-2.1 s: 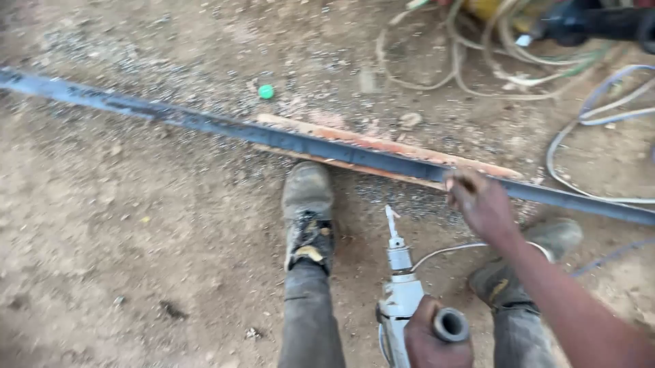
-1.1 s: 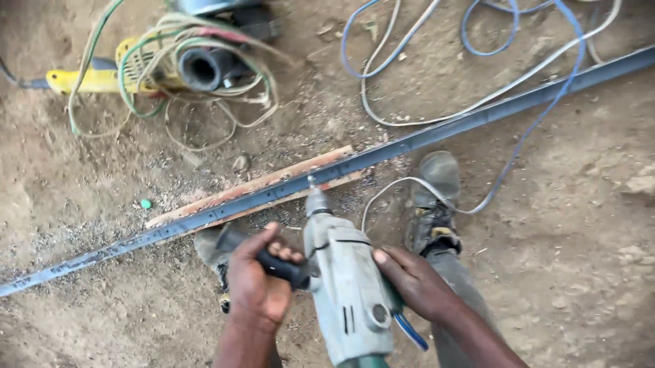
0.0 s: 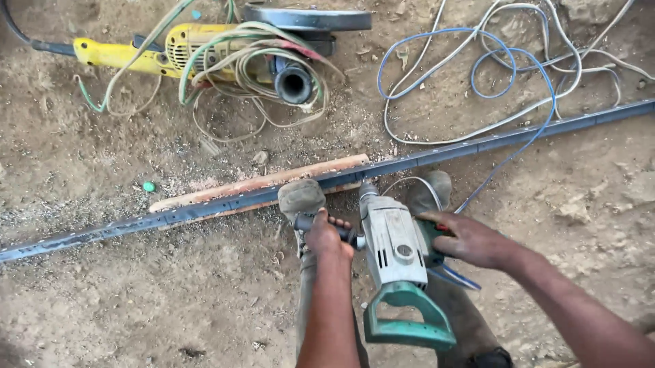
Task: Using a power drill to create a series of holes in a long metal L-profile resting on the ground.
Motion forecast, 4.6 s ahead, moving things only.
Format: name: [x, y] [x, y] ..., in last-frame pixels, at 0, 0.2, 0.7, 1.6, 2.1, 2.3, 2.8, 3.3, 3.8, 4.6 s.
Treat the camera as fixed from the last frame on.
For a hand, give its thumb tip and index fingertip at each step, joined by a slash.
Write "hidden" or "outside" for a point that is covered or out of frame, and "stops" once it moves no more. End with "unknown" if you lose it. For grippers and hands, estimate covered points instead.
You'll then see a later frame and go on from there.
grey and green power drill: [392, 243] [383, 232] [391, 250] [393, 245] [387, 240] [392, 234] [363, 221] [405, 243] [384, 242] [379, 240]
left hand: [319, 213]/[329, 221] [317, 204]/[318, 204] [321, 220]/[327, 223] [326, 229]/[332, 225] [328, 246]/[326, 238] [317, 237]/[332, 241] [329, 231]/[339, 235] [335, 226]/[337, 228] [313, 214]/[323, 224] [305, 227]/[316, 233]
right hand: [434, 242]/[420, 216] [448, 261]/[418, 205] [445, 250]/[433, 226] [451, 239]/[441, 222] [449, 227]/[440, 215] [456, 221]/[447, 211] [441, 193]/[444, 202] [470, 238]/[457, 228] [436, 247]/[422, 228] [435, 236]/[430, 224]

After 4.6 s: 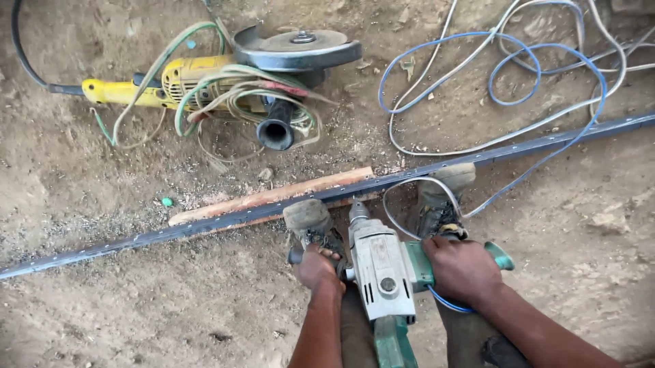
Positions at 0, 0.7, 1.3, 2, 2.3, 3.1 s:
grey and green power drill: [380, 268] [377, 265] [378, 264] [382, 262] [401, 300] [331, 281]
left hand: [310, 250]/[320, 255] [313, 249]/[329, 254] [312, 250]/[325, 253] [325, 242]/[318, 252] [337, 285]/[336, 292] [267, 260]/[271, 264]
right hand: [436, 268]/[432, 255] [440, 258]/[432, 245] [438, 257]/[432, 248] [438, 265]/[429, 250] [472, 307]/[461, 289] [389, 286]/[376, 269]

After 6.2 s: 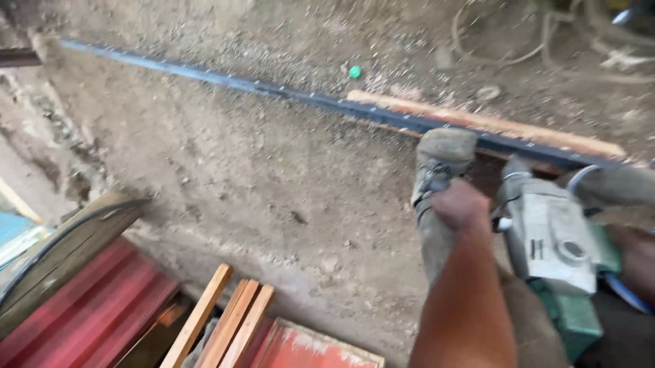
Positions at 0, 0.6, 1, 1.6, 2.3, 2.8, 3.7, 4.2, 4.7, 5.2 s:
grey and green power drill: [551, 233] [513, 221] [523, 246] [511, 242] [507, 244] [504, 243] [507, 237] [513, 239] [489, 209] [489, 217]
left hand: [468, 195]/[469, 199] [446, 195]/[443, 190] [449, 193]/[454, 200] [439, 190]/[443, 198] [439, 189]/[438, 186] [440, 190]/[441, 187] [433, 190]/[437, 187] [436, 189]/[441, 183] [420, 182]/[431, 181] [431, 181]/[436, 187]
right hand: [601, 277]/[601, 272] [612, 247]/[604, 233] [599, 282]/[590, 257] [588, 270]/[577, 251] [587, 269]/[572, 244] [577, 260]/[573, 237] [578, 255]/[574, 240] [581, 255]/[573, 237] [591, 237]/[588, 237] [591, 237]/[587, 230]

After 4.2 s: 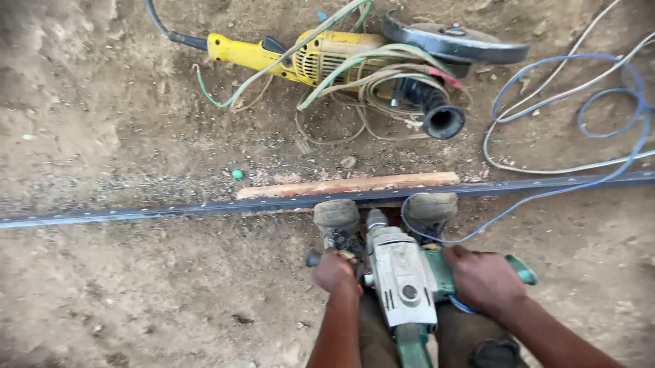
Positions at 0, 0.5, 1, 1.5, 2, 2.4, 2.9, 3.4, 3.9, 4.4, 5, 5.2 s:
grey and green power drill: [400, 277] [377, 255] [382, 261] [401, 298] [384, 297] [334, 275] [310, 279] [322, 284] [322, 279] [328, 278] [325, 273] [335, 276]
left hand: [327, 256]/[329, 250] [320, 248]/[329, 245] [332, 242]/[338, 245] [337, 268]/[331, 268] [314, 275]/[323, 281] [272, 248]/[277, 253] [257, 239]/[262, 241] [264, 249]/[268, 251] [262, 246]/[265, 249] [265, 252]/[265, 253] [271, 264]/[275, 264] [284, 251]/[280, 255]
right hand: [450, 271]/[440, 257] [446, 255]/[446, 255] [444, 257]/[442, 251] [465, 309]/[452, 288] [449, 300]/[431, 282] [392, 287]/[383, 267] [364, 304]/[358, 283] [373, 297]/[369, 279] [373, 289]/[371, 268] [366, 282]/[366, 266] [373, 279]/[370, 261] [375, 275]/[374, 260]

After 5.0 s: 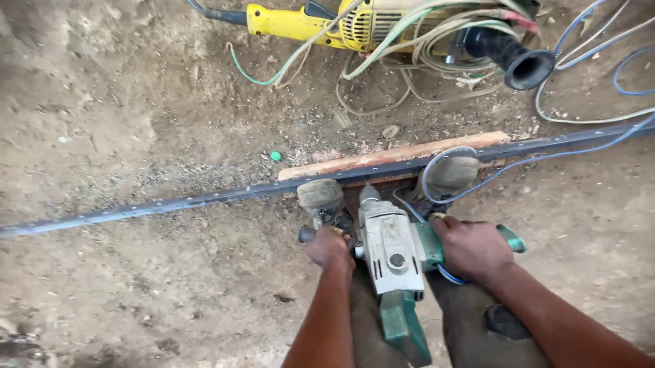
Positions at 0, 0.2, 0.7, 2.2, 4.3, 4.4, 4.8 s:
grey and green power drill: [391, 248] [400, 250] [391, 237] [374, 264] [385, 252] [389, 244] [384, 234]
left hand: [331, 244]/[333, 244] [339, 231]/[334, 235] [345, 228]/[350, 232] [315, 233]/[320, 236] [321, 246]/[319, 248] [325, 236]/[325, 237] [320, 226]/[323, 228]
right hand: [449, 250]/[444, 233] [450, 245]/[446, 231] [460, 238]/[450, 226] [431, 267]/[421, 245] [435, 245]/[431, 236] [436, 240]/[435, 234] [435, 228]/[431, 223]

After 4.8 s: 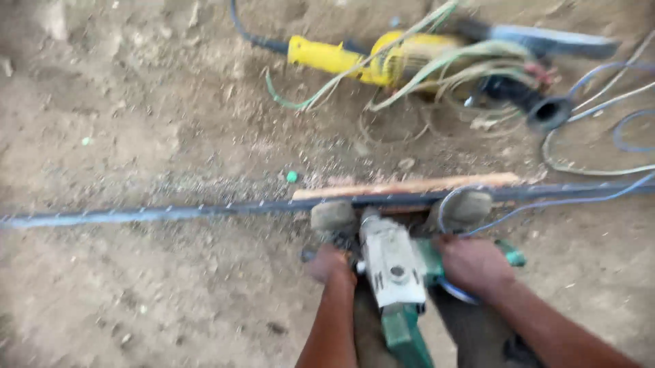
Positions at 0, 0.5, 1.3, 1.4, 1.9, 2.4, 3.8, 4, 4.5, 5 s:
grey and green power drill: [392, 263] [394, 280] [382, 350] [384, 352] [368, 318] [322, 293] [322, 283] [330, 283] [334, 281] [327, 267]
left hand: [326, 251]/[328, 253] [332, 255]/[332, 263] [308, 318]/[318, 325] [311, 323]/[321, 330] [303, 289]/[316, 297] [265, 255]/[272, 260] [261, 260]/[268, 263] [288, 277]/[277, 272] [282, 283]/[274, 278] [281, 249]/[275, 252]
right hand: [445, 259]/[441, 254] [457, 297]/[448, 276] [448, 358]/[434, 334] [451, 361]/[437, 336] [432, 332]/[417, 309] [378, 310]/[366, 282] [374, 284]/[373, 272] [376, 282]/[375, 270] [378, 280]/[377, 271] [380, 268]/[374, 258]

